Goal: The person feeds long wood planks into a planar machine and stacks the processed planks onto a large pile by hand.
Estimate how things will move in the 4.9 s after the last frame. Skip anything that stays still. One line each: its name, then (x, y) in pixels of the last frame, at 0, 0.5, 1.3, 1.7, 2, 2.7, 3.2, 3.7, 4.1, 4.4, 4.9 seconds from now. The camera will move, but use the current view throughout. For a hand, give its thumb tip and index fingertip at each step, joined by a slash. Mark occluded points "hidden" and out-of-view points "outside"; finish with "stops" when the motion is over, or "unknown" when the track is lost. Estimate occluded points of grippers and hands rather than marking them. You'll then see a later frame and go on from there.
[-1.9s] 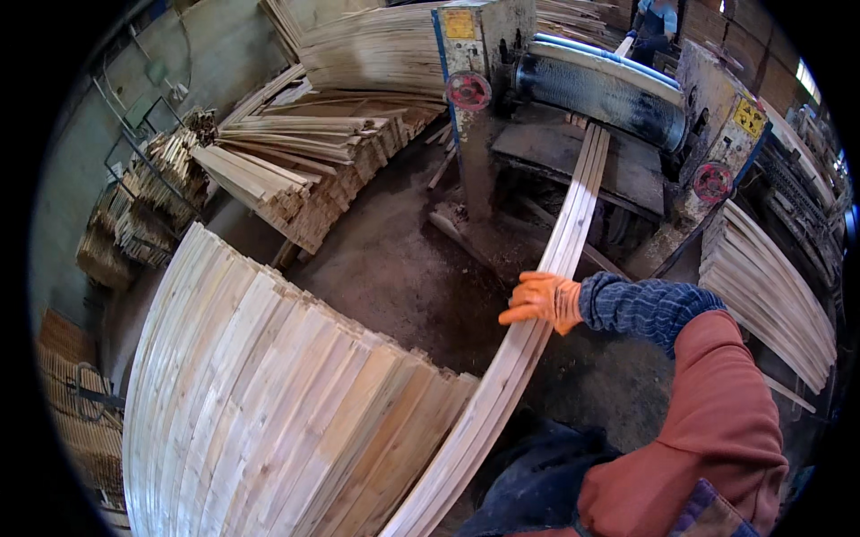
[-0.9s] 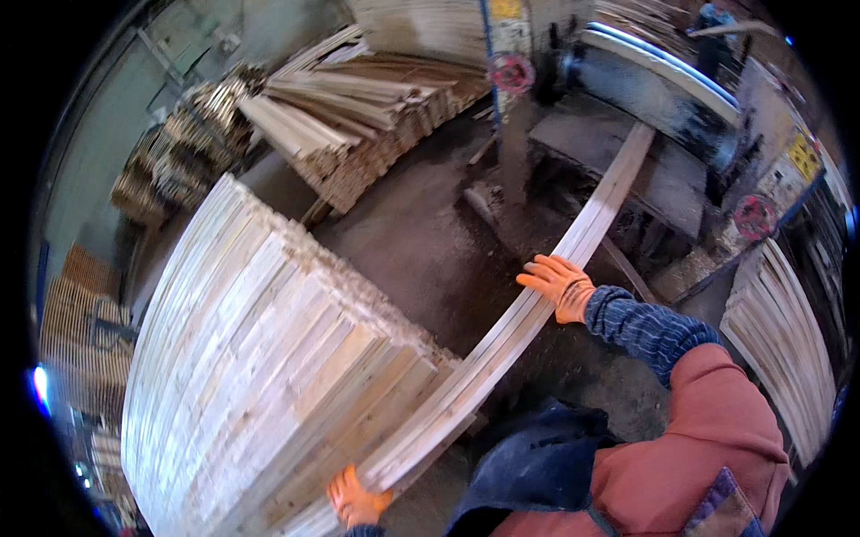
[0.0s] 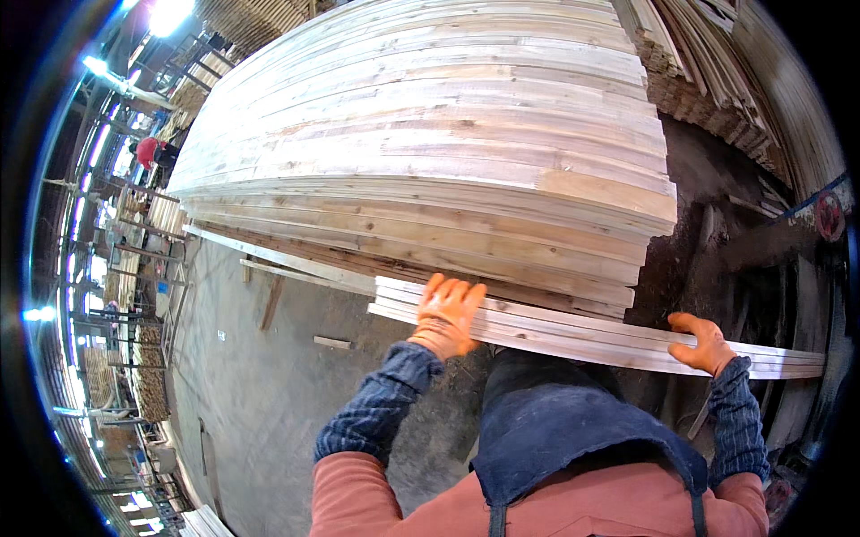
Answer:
bundle of long pale wood planks: (618, 345) (594, 338) (619, 264) (619, 264) (619, 264) hidden hidden hidden hidden hidden hidden
bundle of long pale wood planks: (322, 268) (363, 270) (372, 271) (356, 248) (344, 231) (323, 224) (544, 283) (731, 340) (769, 369) (753, 347) (734, 348)
left hand: (475, 342)/(482, 284) (502, 346)/(499, 297) (391, 298)/(402, 297) (399, 284)/(399, 292) (424, 281)/(411, 284) (351, 282)/(342, 243) (372, 288)/(380, 260) (576, 335)/(595, 283) (590, 359)/(611, 311) (489, 332)/(505, 281) (583, 365)/(598, 307)
right hand: (674, 357)/(674, 315) (638, 324)/(623, 305) (496, 318)/(509, 290) (518, 311)/(527, 285) (499, 313)/(504, 277) (540, 336)/(516, 289) (686, 385)/(679, 337) (669, 345)/(668, 300) (691, 369)/(686, 322) (716, 368)/(731, 320) (654, 374)/(647, 323)

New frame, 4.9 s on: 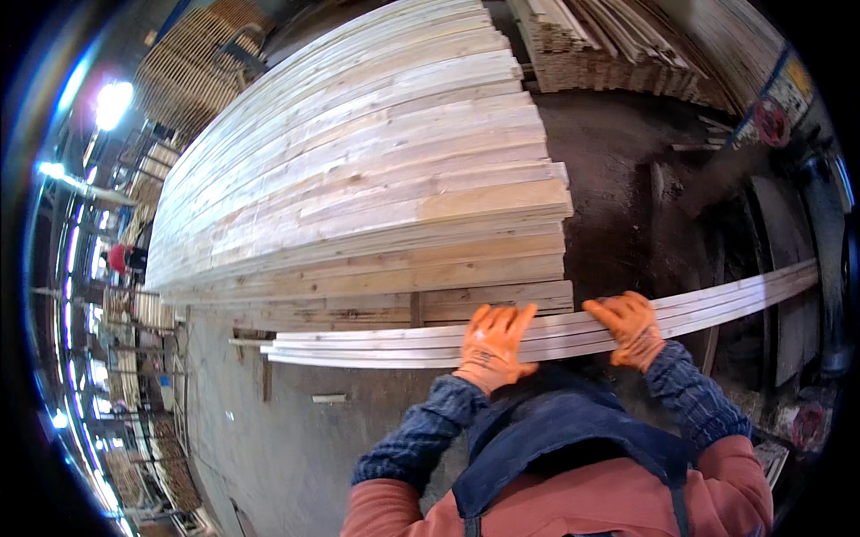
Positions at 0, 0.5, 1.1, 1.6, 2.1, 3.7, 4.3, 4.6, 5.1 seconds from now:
bundle of long pale wood planks: (558, 336) (512, 342) (403, 337) (364, 280) (364, 280) (364, 280) hidden hidden hidden
bundle of long pale wood planks: hidden hidden (351, 284) (314, 279) (298, 291) (607, 338) (680, 331) (694, 324) (645, 326)
left hand: (534, 364)/(531, 306) (439, 358)/(431, 309) (456, 372)/(450, 334) (347, 277)/(361, 285) (339, 292)/(347, 296) (388, 347)/(382, 322) (553, 354)/(561, 307) (435, 350)/(430, 302) (530, 353)/(523, 306)
right hand: (617, 352)/(590, 306) (651, 334)/(639, 288) (553, 267)/(578, 243) (565, 258)/(604, 245) (575, 265)/(585, 265) (656, 360)/(637, 307) (638, 333)/(624, 292) (692, 324)/(692, 281) (558, 355)/(532, 308)

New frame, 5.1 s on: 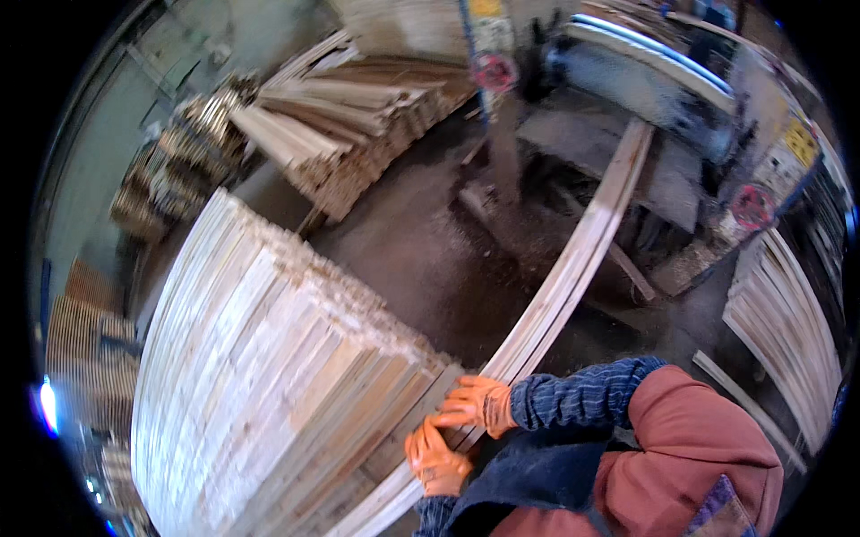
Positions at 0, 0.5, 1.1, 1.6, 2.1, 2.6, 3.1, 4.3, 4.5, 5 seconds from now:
bundle of long pale wood planks: (500, 373) (403, 457) (366, 493) (268, 494) (268, 494) (268, 494) hidden hidden hidden hidden
bundle of long pale wood planks: hidden hidden hidden (310, 506) (343, 516) (307, 495) outside (448, 423) (478, 387) (517, 356)
left hand: (470, 442)/(429, 420) (411, 499)/(367, 477) (349, 481)/(348, 475) (353, 465)/(365, 465) (313, 516)/(317, 524) (300, 492)/(315, 486) (341, 507)/(351, 489) (374, 517)/(363, 510) (407, 472)/(385, 463) (491, 421)/(454, 385)
right hand: (491, 424)/(435, 417) (555, 346)/(498, 325) (499, 426)/(444, 418) (443, 429)/(407, 418) (476, 305)/(464, 292) (459, 314)/(466, 316) (346, 517)/(340, 498) (536, 369)/(487, 349) (551, 332)/(500, 309) (534, 356)/(483, 347)

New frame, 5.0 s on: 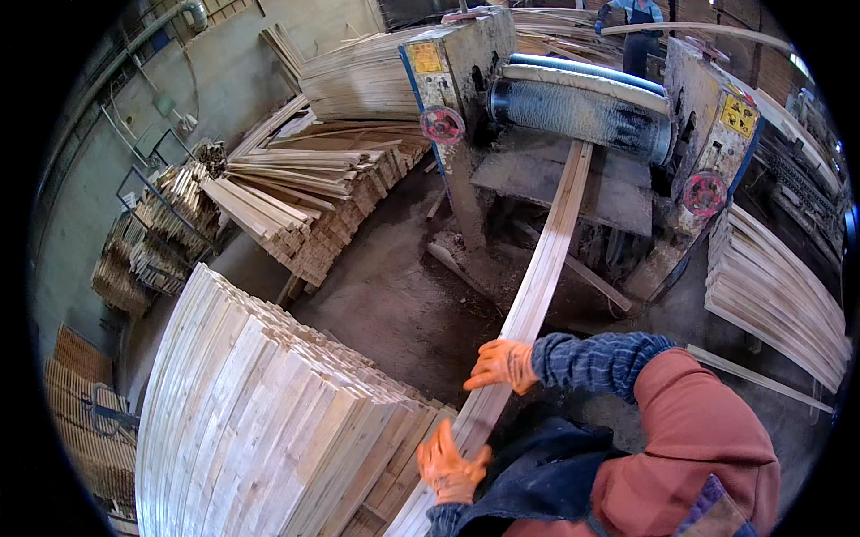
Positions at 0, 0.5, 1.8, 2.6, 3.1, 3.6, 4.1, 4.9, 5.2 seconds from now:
bundle of long pale wood planks: (494, 383) (484, 363) (471, 424) (467, 362) (467, 362) hidden hidden hidden hidden
bundle of long pale wood planks: hidden hidden hidden outside outside outside outside (463, 416) (482, 404)
left hand: (488, 451)/(446, 423) (410, 522)/(365, 501) (469, 509)/(427, 485) outside outside outside outside (460, 476)/(415, 449) (472, 472)/(427, 455)
right hand: (518, 384)/(468, 385) (518, 356)/(476, 334) (495, 449)/(454, 439) (371, 365)/(377, 337) outside/(312, 521) outside (511, 451)/(448, 449) (490, 402)/(438, 404) (517, 378)/(464, 385)

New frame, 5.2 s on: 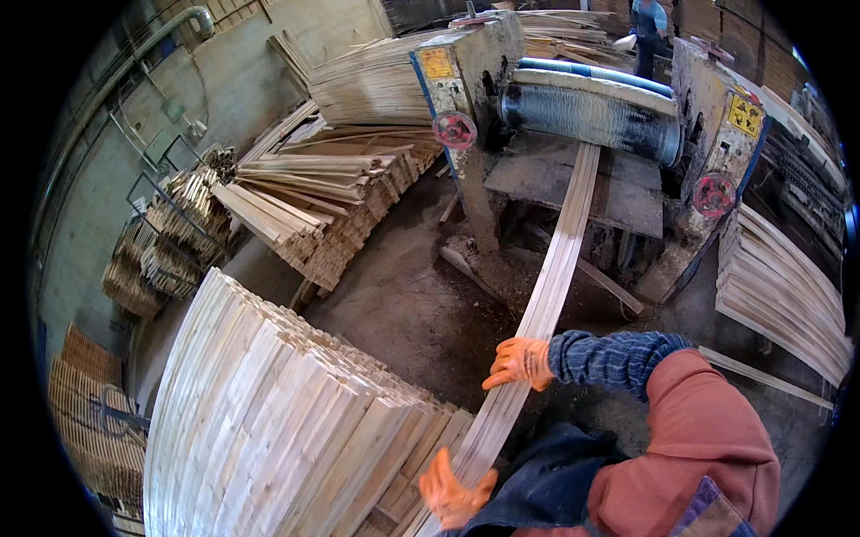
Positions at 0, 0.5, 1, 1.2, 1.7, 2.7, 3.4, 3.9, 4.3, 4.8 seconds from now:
bundle of long pale wood planks: (503, 403) (501, 374) (469, 452) (472, 444) (481, 433) (486, 373) hidden hidden hidden hidden
bundle of long pale wood planks: hidden hidden hidden hidden (357, 513) outside outside outside outside (405, 528)
left hand: (489, 471)/(446, 454) (435, 517)/(396, 499) (469, 510)/(420, 489) outside/(393, 533) (486, 496)/(443, 473) outside outside (380, 534)/outside outside outside
right hand: (536, 379)/(484, 385) (519, 388)/(470, 382) (534, 416)/(478, 425) (547, 381)/(493, 380) (449, 392)/(445, 382) (402, 514)/(380, 492) (414, 507)/(391, 488) (400, 525)/(365, 513) (394, 529)/(356, 523) (521, 399)/(475, 410)

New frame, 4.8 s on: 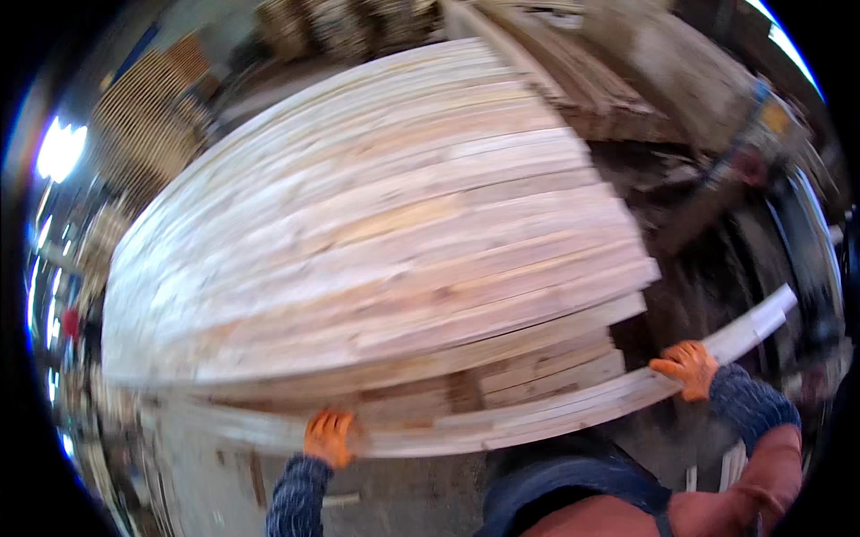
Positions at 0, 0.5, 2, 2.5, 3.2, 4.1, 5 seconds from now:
bundle of long pale wood planks: (490, 428) (651, 364) (600, 387) (636, 383) (701, 373) hidden hidden
single thin wood strip: (443, 524) (443, 524) (443, 524) (443, 524) (443, 524) (389, 448) (394, 507)
left hand: (355, 454)/(349, 416) (504, 426)/(499, 392) (578, 423)/(566, 374) (590, 427)/(584, 380) (631, 417)/(619, 387) (514, 488)/(510, 483) (478, 469)/(483, 467)
right hand: (680, 383)/(654, 365) (704, 351)/(698, 312) (676, 373)/(655, 337) (668, 385)/(646, 356) (659, 394)/(640, 362) (488, 426)/(480, 403) (620, 470)/(614, 448)

